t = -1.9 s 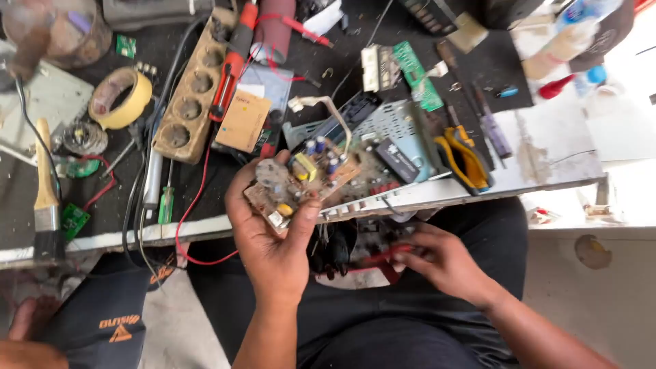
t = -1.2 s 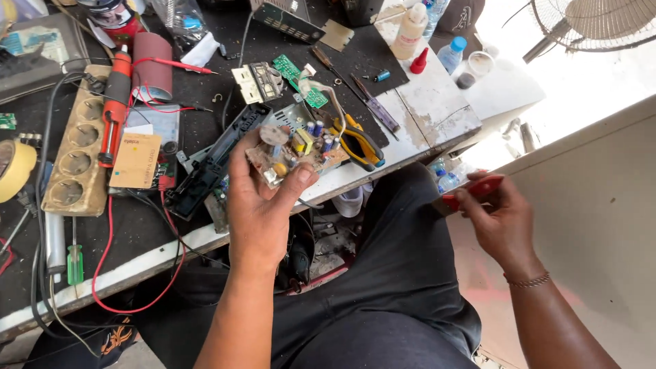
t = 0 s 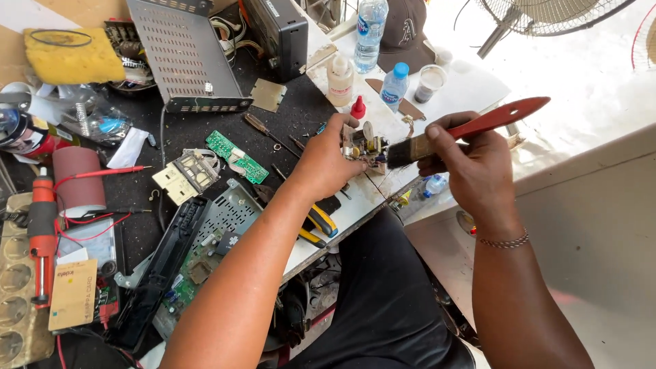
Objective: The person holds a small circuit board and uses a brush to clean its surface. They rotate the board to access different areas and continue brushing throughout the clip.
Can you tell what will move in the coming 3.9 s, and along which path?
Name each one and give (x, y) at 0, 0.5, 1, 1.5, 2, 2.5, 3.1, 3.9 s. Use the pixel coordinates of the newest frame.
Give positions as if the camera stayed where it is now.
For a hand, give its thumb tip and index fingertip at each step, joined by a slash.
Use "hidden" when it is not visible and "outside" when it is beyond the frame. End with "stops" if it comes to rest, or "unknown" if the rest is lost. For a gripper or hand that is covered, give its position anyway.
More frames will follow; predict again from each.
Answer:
small brown circuit board: (366, 150) (389, 141) (405, 149) (400, 147) (392, 138) (389, 133) (379, 134) (391, 133)
red-handled paintbrush: (463, 129) (504, 126) (484, 128) (515, 134) (477, 137) (505, 135) (497, 155) (484, 156)
left hand: (365, 167)/(356, 126) (387, 157)/(384, 112) (402, 168)/(403, 123) (394, 162)/(386, 122) (392, 158)/(385, 114) (387, 155)/(376, 111) (381, 149)/(363, 108) (394, 153)/(375, 109)
right hand: (431, 132)/(430, 129) (471, 116)/(468, 117) (453, 122)/(451, 122) (483, 120)/(480, 123) (450, 126)/(447, 129) (468, 120)/(475, 114) (458, 146)/(460, 143) (451, 152)/(444, 152)

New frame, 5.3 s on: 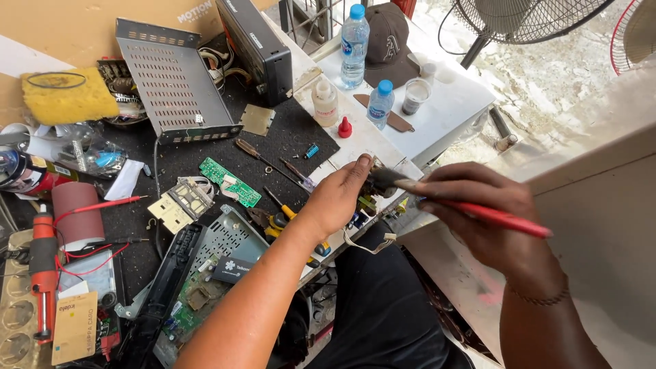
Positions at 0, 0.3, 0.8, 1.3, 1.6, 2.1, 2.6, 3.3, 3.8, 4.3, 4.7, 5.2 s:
small brown circuit board: (367, 200) (370, 188) (377, 196) (370, 190) (368, 195) (364, 200) (365, 187) stops
red-handled paintbrush: (458, 203) (456, 195) (452, 189) (435, 187) (459, 196) (432, 212) (445, 198) (465, 202) (443, 214) (447, 203) (436, 176) (442, 167)
left hand: (365, 158)/(373, 160) (368, 162)/(372, 160) (373, 156)/(376, 191) (366, 153)/(350, 192) (356, 168)/(349, 193) (358, 156)/(358, 193) (356, 144)/(361, 169) (355, 146)/(341, 185) (365, 153)/(356, 197) (355, 153)/(354, 192) (357, 155)/(349, 198) (357, 161)/(367, 161)
right hand: (426, 209)/(419, 188) (421, 197)/(419, 181) (420, 189)/(420, 174) (415, 189)/(413, 180) (420, 194)/(421, 179) (400, 213)/(394, 203) (410, 189)/(408, 180) (430, 188)/(427, 183) (411, 210)/(410, 205) (412, 193)/(413, 186) (408, 165)/(409, 158) (411, 161)/(415, 164)

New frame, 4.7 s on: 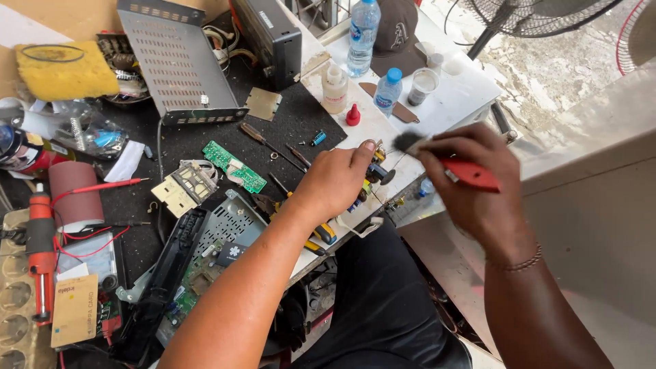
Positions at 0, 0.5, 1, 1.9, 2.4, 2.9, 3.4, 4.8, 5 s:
small brown circuit board: (372, 174) (371, 174) (357, 167) (344, 167) (348, 171) (358, 174) (357, 169) (354, 154) (345, 153)
red-handled paintbrush: (449, 164) (455, 155) (486, 187) (455, 198) (438, 199) (460, 166) (492, 197) (441, 217) (479, 216)
left hand: (368, 141)/(357, 185) (368, 147)/(376, 148) (345, 133)/(338, 175) (324, 130)/(334, 171) (328, 129)/(344, 169) (338, 140)/(345, 141) (338, 139)/(360, 131) (338, 143)/(350, 120) (316, 133)/(345, 123)
right hand: (421, 152)/(422, 145) (423, 148)/(427, 152) (458, 178)/(455, 163) (419, 196)/(421, 178) (408, 193)/(409, 176) (444, 151)/(432, 155) (455, 197)/(462, 176) (410, 210)/(411, 186) (449, 210)/(457, 185)

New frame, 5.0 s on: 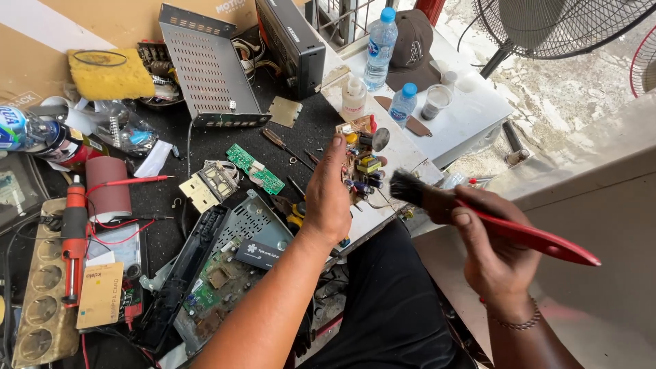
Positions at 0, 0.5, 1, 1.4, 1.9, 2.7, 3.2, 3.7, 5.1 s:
small brown circuit board: (362, 159) (361, 172) (365, 160) (356, 168) (355, 170) (372, 194) (374, 204) (374, 211) (368, 221)
red-handled paintbrush: (490, 222) (516, 223) (523, 215) (494, 213) (465, 202) (487, 189) (477, 188) (488, 184) (484, 210)
left hand: (336, 138)/(362, 131) (365, 151)/(368, 136) (379, 158)/(368, 135) (364, 159)/(360, 138) (361, 163)/(362, 148) (365, 162)/(375, 153) (366, 173)/(372, 164) (360, 174)/(378, 180) (357, 192)/(373, 163)
right hand: (461, 216)/(469, 193) (464, 213)/(477, 191) (477, 199)/(483, 186) (440, 207)/(460, 173) (416, 199)/(431, 172) (447, 180)/(449, 158) (440, 181)/(434, 167) (448, 170)/(456, 154) (432, 198)/(430, 179)

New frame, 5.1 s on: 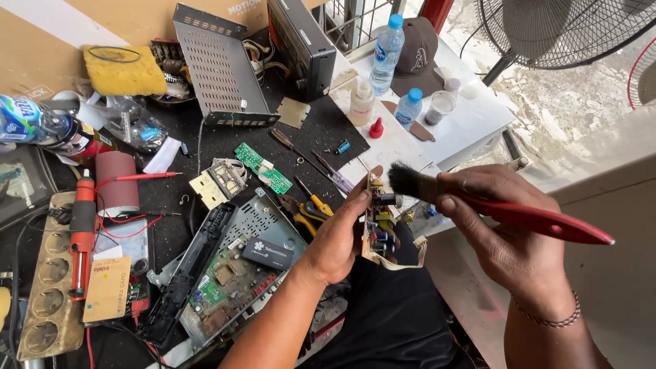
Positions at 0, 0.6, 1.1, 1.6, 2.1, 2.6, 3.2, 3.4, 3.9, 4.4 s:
small brown circuit board: (377, 220) (383, 233) (369, 233) (362, 253) (359, 237) (334, 232) (335, 229) (330, 230) (335, 232) (333, 226)
red-handled paintbrush: (495, 210) (493, 216) (502, 203) (429, 220) (429, 217) (474, 207) (421, 242) (441, 251) (449, 237) (448, 222)
left hand: (367, 192)/(383, 164) (378, 210)/(403, 191) (363, 206)/(385, 188) (330, 199)/(380, 197) (342, 239)/(357, 228) (337, 249)/(327, 211) (347, 249)/(329, 212) (343, 245)/(324, 214) (346, 250)/(322, 213) (347, 246)/(321, 207)
right hand: (444, 198)/(442, 180) (445, 206)/(452, 190) (470, 192)/(471, 167) (398, 222)/(388, 220) (398, 213)/(391, 218) (456, 186)/(434, 185) (382, 243)/(381, 221) (400, 253)/(403, 225) (409, 229)/(417, 214) (415, 217)/(425, 205)

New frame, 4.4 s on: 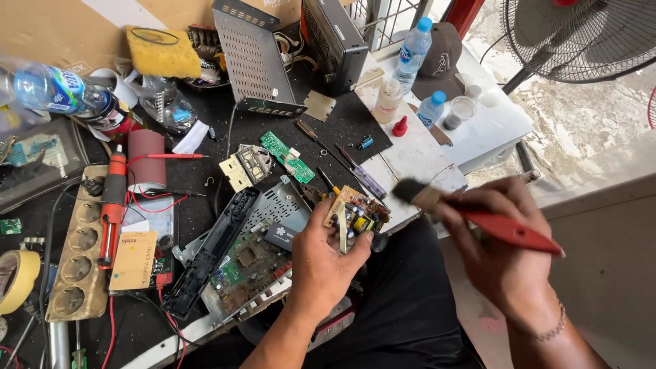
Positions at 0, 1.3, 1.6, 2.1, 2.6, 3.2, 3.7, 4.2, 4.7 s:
small brown circuit board: (357, 216) (355, 201) (355, 203) (359, 202) (363, 193) (361, 189) (367, 193) (357, 189) (341, 184)
red-handled paintbrush: (475, 217) (523, 210) (520, 207) (472, 244) (464, 244) (427, 246) (439, 256) (501, 235) (498, 247)
left hand: (370, 236)/(346, 197) (354, 218)/(348, 189) (360, 224)/(353, 191) (360, 217)/(353, 186) (353, 208)/(349, 187) (342, 203)/(347, 171) (345, 207)/(353, 174) (350, 203)/(346, 180) (342, 194)/(347, 196)
right hand: (442, 211)/(452, 200) (503, 199)/(490, 197) (493, 198)/(487, 190) (438, 236)/(435, 219) (429, 235)/(429, 218) (396, 241)/(382, 223) (408, 257)/(394, 240) (462, 222)/(460, 212) (462, 246)/(461, 231)

